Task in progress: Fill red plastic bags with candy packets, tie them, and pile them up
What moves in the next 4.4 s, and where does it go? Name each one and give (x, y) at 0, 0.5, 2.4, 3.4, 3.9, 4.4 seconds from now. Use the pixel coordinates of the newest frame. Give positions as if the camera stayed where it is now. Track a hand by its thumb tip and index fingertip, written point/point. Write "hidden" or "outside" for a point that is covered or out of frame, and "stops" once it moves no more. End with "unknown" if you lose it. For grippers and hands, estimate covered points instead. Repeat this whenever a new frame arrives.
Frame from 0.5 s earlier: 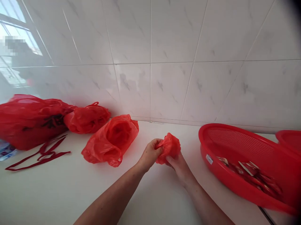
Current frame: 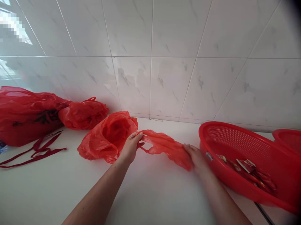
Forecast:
small red plastic bag: (166, 146) (167, 149) hidden (167, 153) (176, 158) (175, 170)
handful of candy packets: (252, 173) (252, 173) (252, 173) (252, 173) (246, 169) (242, 165)
left hand: (143, 133)/(144, 136) (163, 148)/(169, 148) unknown
right hand: (184, 143)/(182, 147) (167, 151)/(163, 146) unknown

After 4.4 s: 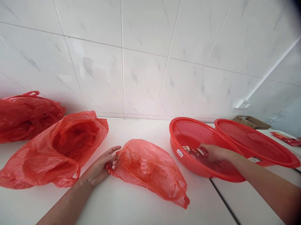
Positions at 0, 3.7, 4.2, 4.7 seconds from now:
small red plastic bag: (150, 171) (149, 180) (139, 185) outside
handful of candy packets: (201, 153) (138, 169) hidden hidden
left hand: (117, 154)/(120, 148) (115, 148)/(119, 135) (111, 132)/(112, 110) (135, 151)/(147, 132)
right hand: (210, 159)/(203, 154) (192, 172)/(183, 172) (184, 123)/(175, 119) (132, 183)/(129, 177)

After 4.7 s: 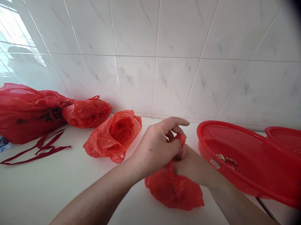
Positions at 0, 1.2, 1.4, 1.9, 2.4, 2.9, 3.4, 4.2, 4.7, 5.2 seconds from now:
small red plastic bag: (175, 187) (179, 163) (178, 164) (177, 161) (168, 158) (168, 158) (174, 159) (167, 156) (167, 161) (168, 160)
left hand: (176, 139)/(188, 125) (172, 136)/(168, 138) (170, 137)/(167, 139) (157, 155)/(153, 156) (149, 165)/(153, 139) (171, 171)/(168, 144) (174, 167)/(166, 142) (159, 138)/(157, 145) (167, 143)/(169, 142) (164, 145)/(166, 143)
right hand: (172, 166)/(170, 161) (174, 134)/(172, 131) (175, 135)/(169, 132) (183, 130)/(177, 129) (183, 137)/(184, 129) (164, 164)/(162, 153) (177, 149)/(168, 147) (173, 135)/(168, 137) (167, 144)/(161, 138) (171, 142)/(169, 143)

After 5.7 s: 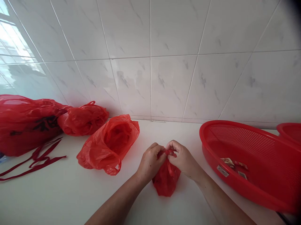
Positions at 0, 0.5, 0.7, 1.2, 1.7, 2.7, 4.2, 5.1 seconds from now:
large open red plastic bag of spare bags: (109, 144) (109, 144) (109, 144) (109, 144) (109, 144) (109, 144) (115, 150) (95, 150)
small red plastic bag: (166, 176) (168, 177) (169, 176) (174, 171) (171, 176) hidden hidden hidden
left hand: (163, 154)/(167, 155) (165, 154)/(166, 156) (165, 156)/(167, 158) (170, 168)/(172, 161) (159, 168)/(167, 167) unknown
right hand: (170, 156)/(168, 153) (170, 152)/(165, 151) (170, 151)/(168, 152) (176, 147)/(177, 145) (179, 146)/(179, 146) (178, 147)/(177, 148) (138, 156)/(137, 141) unknown

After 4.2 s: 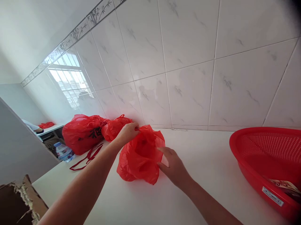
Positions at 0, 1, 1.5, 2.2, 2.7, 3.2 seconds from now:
large open red plastic bag of spare bags: (140, 155) (126, 153) (119, 152) stops
small red plastic bag: hidden (129, 116) (178, 142) (181, 173) (176, 154) (182, 171)
left hand: (138, 132)/(138, 133) (118, 124)/(118, 121) (165, 148)/(163, 146) (188, 160)/(186, 155) (150, 147)/(149, 146) (173, 170)/(181, 175)

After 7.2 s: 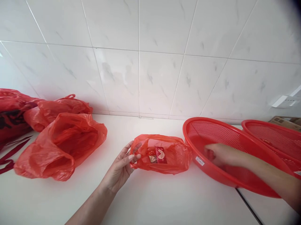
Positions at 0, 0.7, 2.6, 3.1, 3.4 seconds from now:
small red plastic bag: (161, 154) (156, 158) (159, 153) (157, 149) (157, 153)
left hand: (134, 155)/(134, 142) (133, 156)/(133, 141) (113, 137)/(108, 111) (144, 142)/(144, 147) (145, 141)/(145, 145)

